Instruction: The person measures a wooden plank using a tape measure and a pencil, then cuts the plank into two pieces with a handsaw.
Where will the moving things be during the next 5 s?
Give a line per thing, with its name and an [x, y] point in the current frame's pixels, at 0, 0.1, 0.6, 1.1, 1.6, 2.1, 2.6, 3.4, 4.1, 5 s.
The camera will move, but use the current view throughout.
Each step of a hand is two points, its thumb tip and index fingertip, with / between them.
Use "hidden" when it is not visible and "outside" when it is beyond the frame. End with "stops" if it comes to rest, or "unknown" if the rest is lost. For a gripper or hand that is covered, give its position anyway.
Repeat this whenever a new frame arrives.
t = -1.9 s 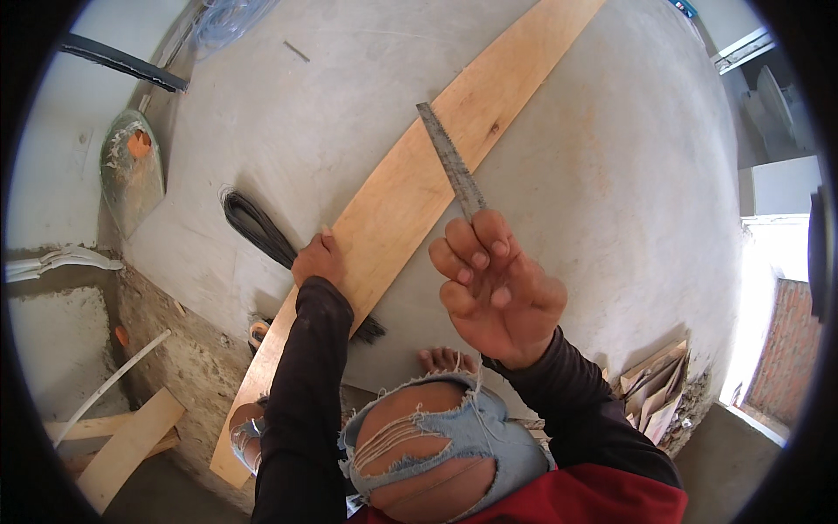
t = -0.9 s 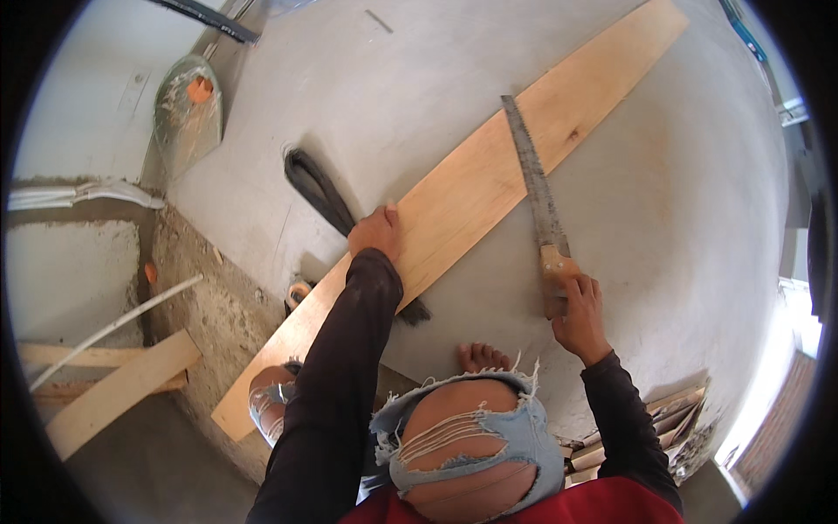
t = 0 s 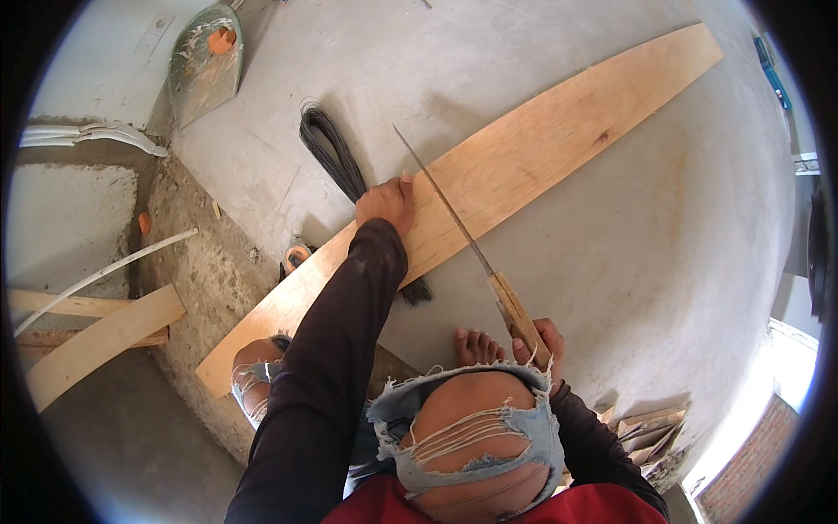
handsaw with wooden handle: [481, 258] [478, 260] [474, 270] [481, 269] [458, 238] [456, 227] [461, 240] [477, 267] [453, 237] [630, 328]
long plywood plank: [471, 187] [470, 188] [469, 189] [473, 191] [475, 188] [469, 193] [462, 176] [448, 165] [447, 174] [435, 111]
left hand: [408, 174]/[400, 193] [406, 175]/[398, 194] [404, 175]/[396, 193] [407, 178]/[399, 196] [407, 175]/[399, 192] [405, 179]/[394, 197] [388, 161]/[378, 185] [373, 152]/[362, 175] [375, 154]/[367, 176] [337, 130]/[320, 136]
right hand: [515, 338]/[526, 332] [511, 340]/[523, 333] [507, 353]/[520, 318] [515, 352]/[522, 316] [500, 321]/[502, 291] [490, 304]/[496, 263] [509, 336]/[511, 291] [526, 361]/[526, 314] [502, 331]/[500, 293] [577, 371]/[614, 364]

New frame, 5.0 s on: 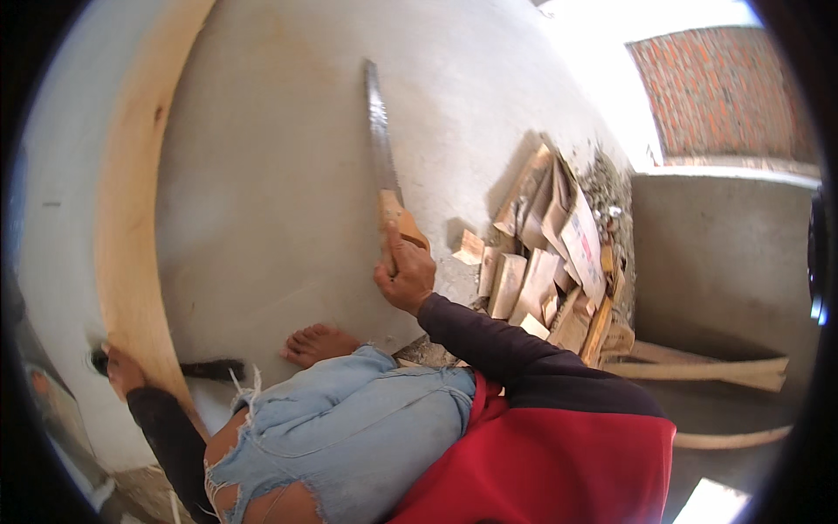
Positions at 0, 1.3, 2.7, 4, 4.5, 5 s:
handsaw with wooden handle: [388, 177] [385, 178] [385, 178] [380, 173] [333, 140] [216, 271]
long plywood plank: [128, 249] [132, 268] [175, 264] [172, 247] stops
short wooden stick: hidden [408, 161] [201, 297] [206, 307] stops
left hand: [108, 343]/[113, 355] [103, 344]/[119, 355] [141, 303]/[153, 311] [141, 299]/[160, 315] stops
right hand: [383, 263]/[398, 221] [436, 170]/[407, 171] [241, 300]/[217, 278] [409, 278]/[400, 240] [407, 254]/[405, 239] [302, 278]/[306, 272]

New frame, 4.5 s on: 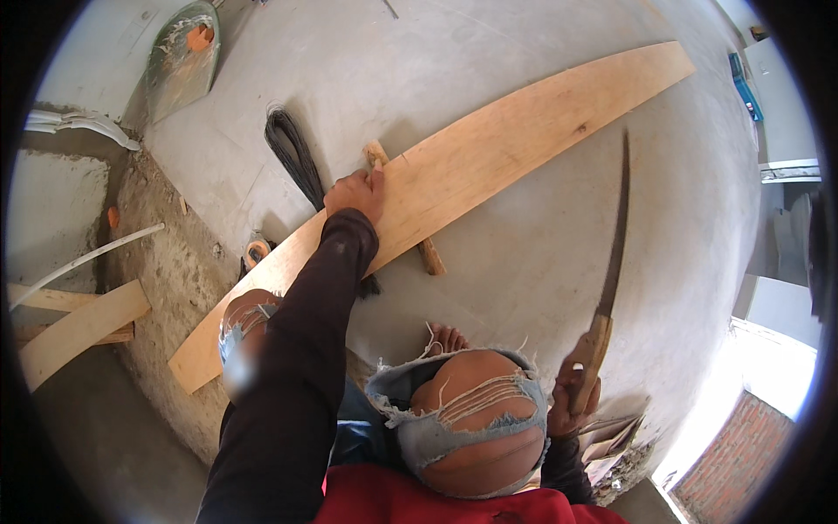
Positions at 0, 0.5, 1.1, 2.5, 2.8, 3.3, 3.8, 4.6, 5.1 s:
handsaw with wooden handle: [609, 291] [463, 243] [462, 232] [463, 243] [473, 266] [483, 278] [483, 279] [454, 236] [460, 247]
right hand: [565, 386]/[572, 378] [506, 325]/[512, 325] [501, 309]/[504, 275] [508, 319]/[508, 290] [522, 343]/[521, 310] [528, 348]/[527, 315] [527, 350]/[528, 317] [496, 310]/[496, 281] [500, 325]/[502, 293]

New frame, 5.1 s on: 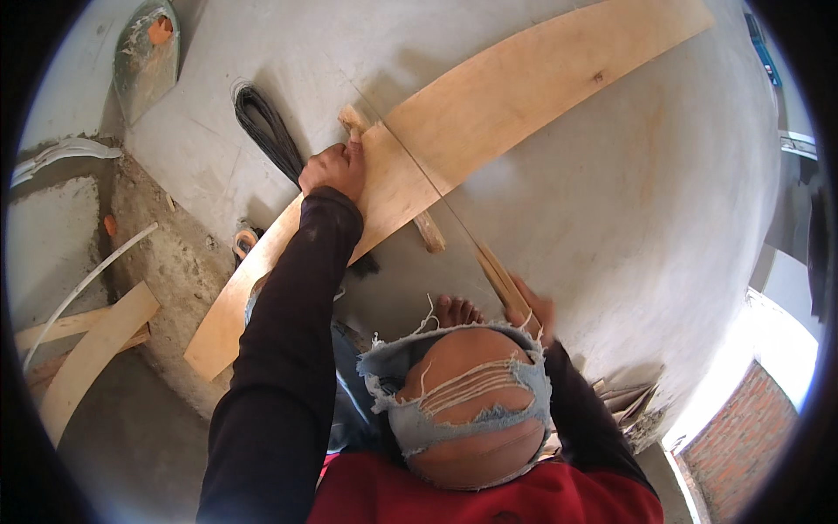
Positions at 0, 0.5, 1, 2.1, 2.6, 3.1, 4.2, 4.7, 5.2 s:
handsaw with wooden handle: [461, 223] [475, 242] [491, 254] [481, 247] [470, 224] [450, 201] [439, 188] [455, 213] [468, 224]
right hand: [508, 310]/[511, 272] [520, 325]/[522, 288] [538, 337]/[538, 306] [523, 330]/[525, 299] [520, 305]/[521, 271] [498, 283]/[499, 246] [488, 270]/[490, 236] [506, 298]/[508, 264] [521, 312]/[523, 277]

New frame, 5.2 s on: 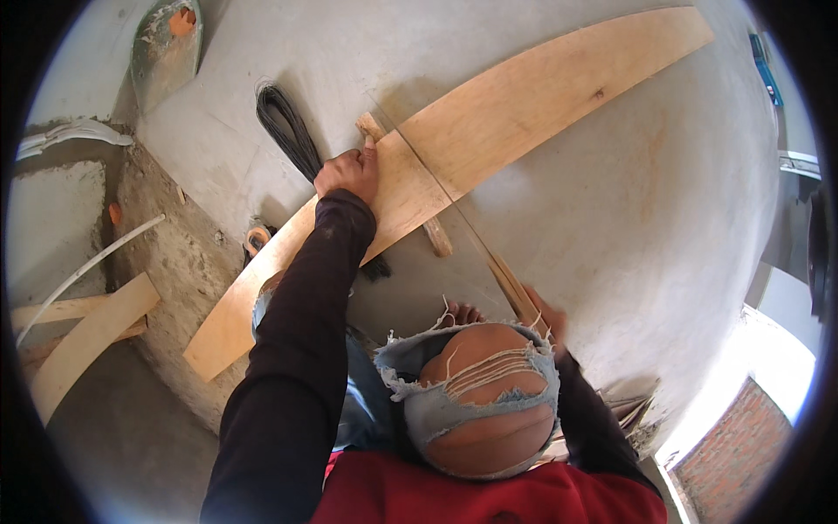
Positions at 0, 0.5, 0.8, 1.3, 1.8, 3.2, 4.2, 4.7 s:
handsaw with wooden handle: [474, 232] [484, 256] [442, 185] [436, 189] [455, 214] [440, 198] [469, 241] [483, 261]
right hand: [524, 317]/[525, 284] [525, 339]/[527, 306] [485, 265]/[491, 232] [484, 271]/[488, 239] [496, 285]/[496, 256] [493, 285]/[496, 251] [511, 318]/[512, 286] [527, 338]/[528, 304]

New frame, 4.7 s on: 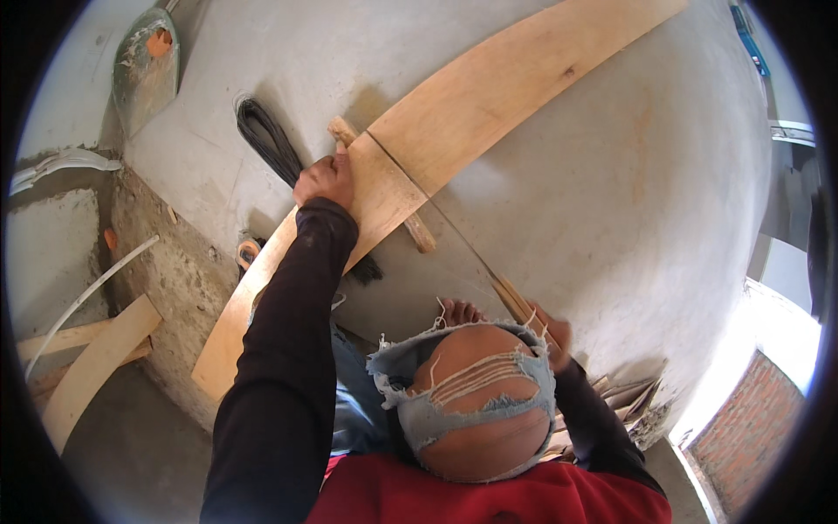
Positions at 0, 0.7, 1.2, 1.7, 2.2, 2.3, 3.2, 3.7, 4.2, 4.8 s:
handsaw with wooden handle: [477, 255] [444, 211] [431, 189] [436, 199] [437, 197] [465, 239] [462, 237] [475, 249] [595, 232] [590, 234]
long plywood plank: [419, 147] [422, 146] [424, 144] [420, 148] [422, 145] [415, 145] [414, 149] [515, 77] stops
short plywood piece: hidden hidden hidden hidden hidden hidden hidden [296, 248] [259, 236] [250, 224]
left hand: [343, 148]/[338, 167] [346, 145]/[340, 165] [350, 144]/[344, 163] [345, 146]/[341, 163] [344, 146]/[339, 163] [340, 149]/[336, 166] [338, 148]/[334, 166] [339, 151]/[334, 167] [308, 135]/[301, 149] [414, 121]/[396, 75]
right hand: [526, 330]/[525, 295] [495, 286]/[493, 253] [490, 276]/[488, 243] [487, 277]/[485, 247] [493, 279]/[489, 246] [520, 314]/[515, 283] [515, 313]/[513, 281] [530, 324]/[525, 296] [569, 309]/[597, 283] [560, 306]/[574, 287]

